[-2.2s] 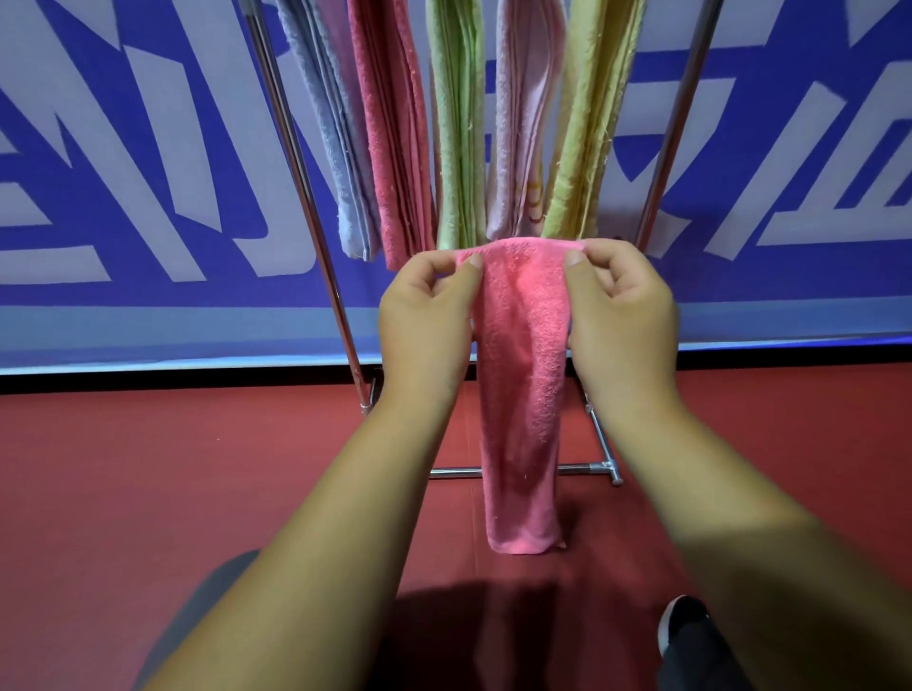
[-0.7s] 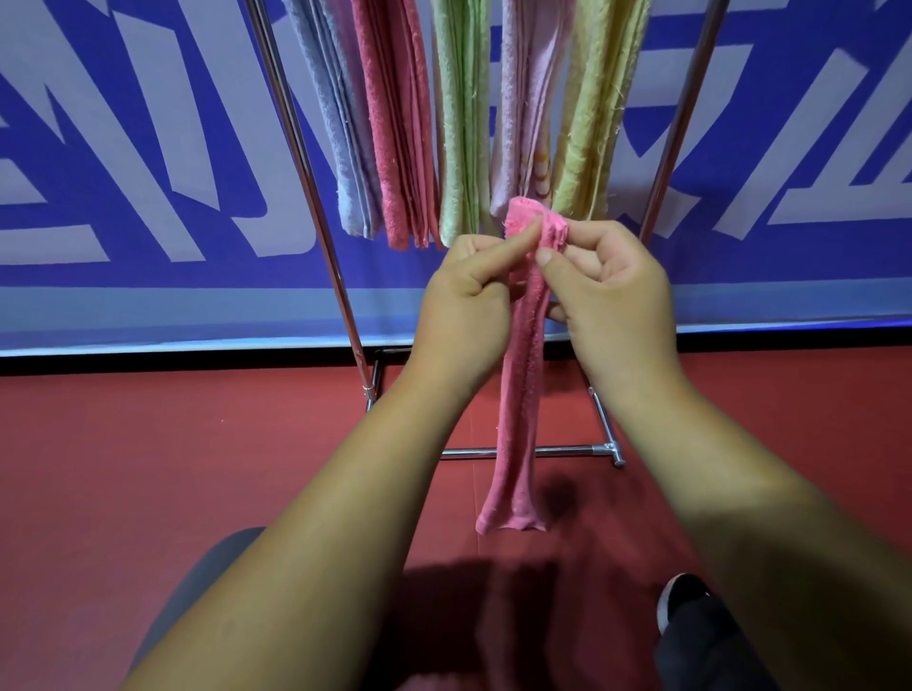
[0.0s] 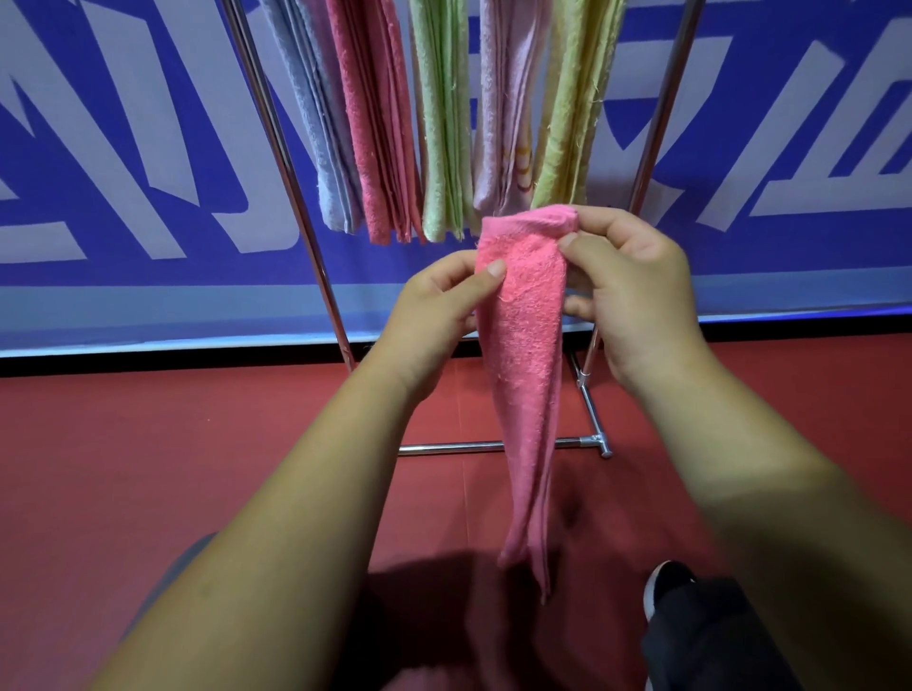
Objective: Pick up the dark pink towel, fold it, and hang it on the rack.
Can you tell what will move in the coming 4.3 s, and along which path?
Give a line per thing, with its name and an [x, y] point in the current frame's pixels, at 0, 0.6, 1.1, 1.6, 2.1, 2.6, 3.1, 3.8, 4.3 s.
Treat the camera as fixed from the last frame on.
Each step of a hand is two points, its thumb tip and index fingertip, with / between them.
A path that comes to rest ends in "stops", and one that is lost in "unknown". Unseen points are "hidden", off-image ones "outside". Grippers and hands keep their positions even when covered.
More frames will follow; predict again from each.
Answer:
dark pink towel: [526, 370] [519, 386] [472, 386] [539, 396] [578, 417] [502, 401] [535, 404] [512, 397] [539, 380]
left hand: [499, 272]/[510, 271] [507, 252]/[505, 253] [419, 267]/[435, 273] [503, 297]/[525, 340] [566, 371]/[569, 352] [491, 324]/[498, 324] [516, 333]/[522, 352] [507, 311]/[517, 294] [531, 365]/[528, 348]
right hand: [566, 251]/[550, 226] [568, 252]/[548, 257] [478, 333]/[474, 351] [538, 304]/[546, 319] [599, 313]/[594, 319] [538, 315]/[526, 327] [547, 325]/[533, 313] [547, 313]/[543, 277] [561, 313]/[557, 269]

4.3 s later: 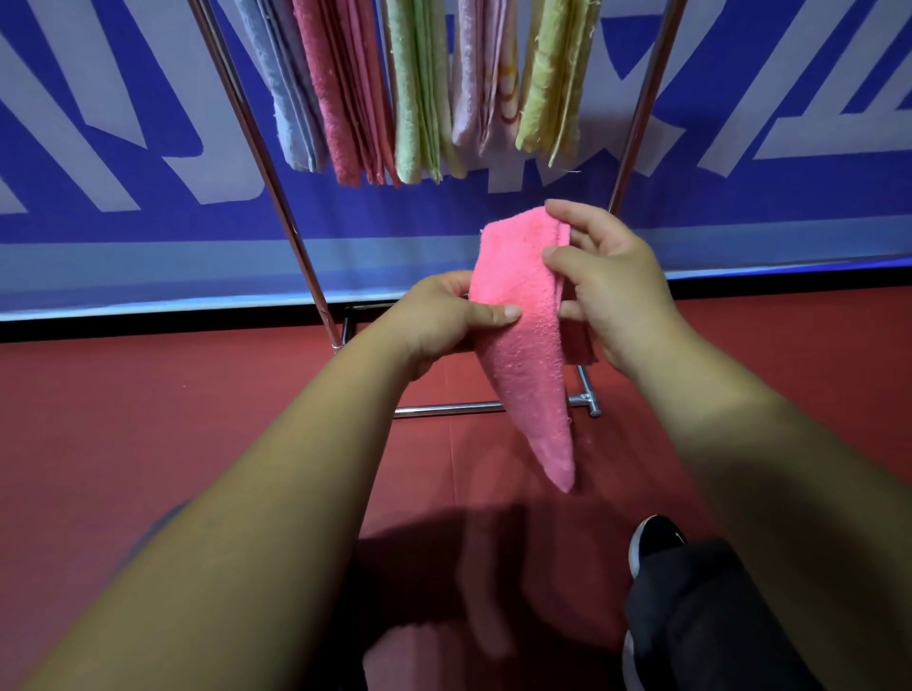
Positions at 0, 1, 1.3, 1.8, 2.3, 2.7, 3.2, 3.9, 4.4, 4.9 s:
dark pink towel: [524, 335] [528, 360] [539, 318] [541, 336] [555, 317] [545, 351] [512, 364] [598, 321] [726, 98] outside
left hand: [516, 319]/[513, 301] [511, 323]/[520, 298] [512, 315]/[531, 279] [501, 347]/[496, 364] [536, 324]/[535, 319] [520, 281]/[539, 278] [501, 296]/[499, 292] [548, 145]/[546, 126] outside outside
right hand: [550, 258]/[546, 208] [553, 255]/[553, 205] [562, 251]/[564, 198] [561, 272]/[561, 199] [581, 264]/[564, 232] [565, 292]/[568, 307] [573, 289]/[578, 292] [646, 171]/[652, 152] outside outside

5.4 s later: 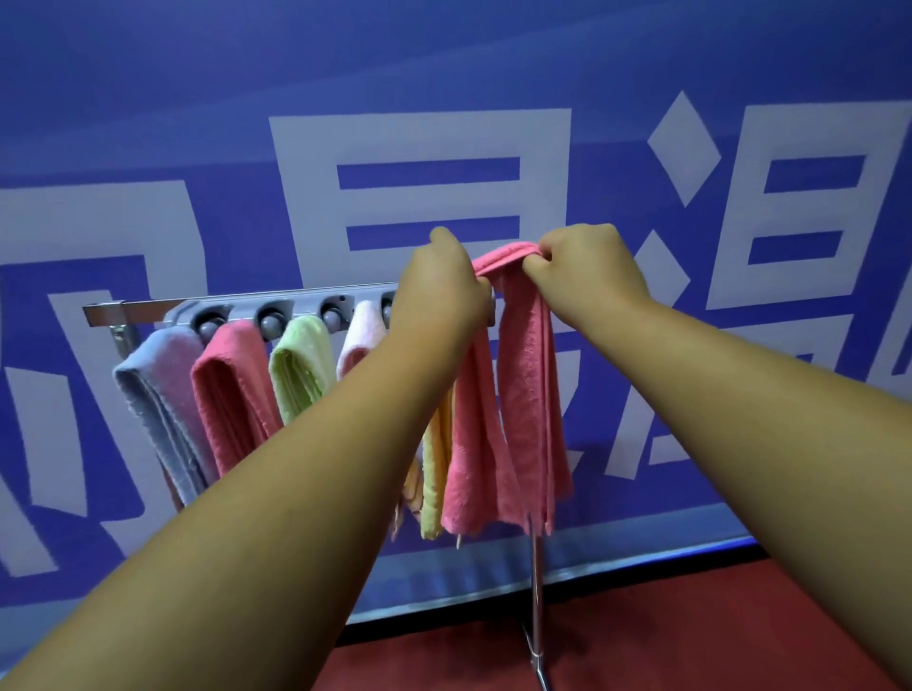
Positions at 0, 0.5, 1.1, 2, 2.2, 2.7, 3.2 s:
dark pink towel: [516, 392] [506, 419] [513, 412] [502, 404] [502, 408] stops
left hand: [465, 276]/[450, 261] [482, 330]/[481, 338] [491, 387]/[476, 392] [502, 481]/[510, 469] [489, 493]/[492, 473] [508, 504]/[499, 487] [485, 503]/[495, 498]
right hand: [540, 249]/[555, 280] [527, 338]/[528, 348] [525, 408]/[517, 412] [500, 482]/[503, 466] [517, 469]/[522, 482] [513, 477]/[514, 488] [521, 472]/[524, 483]

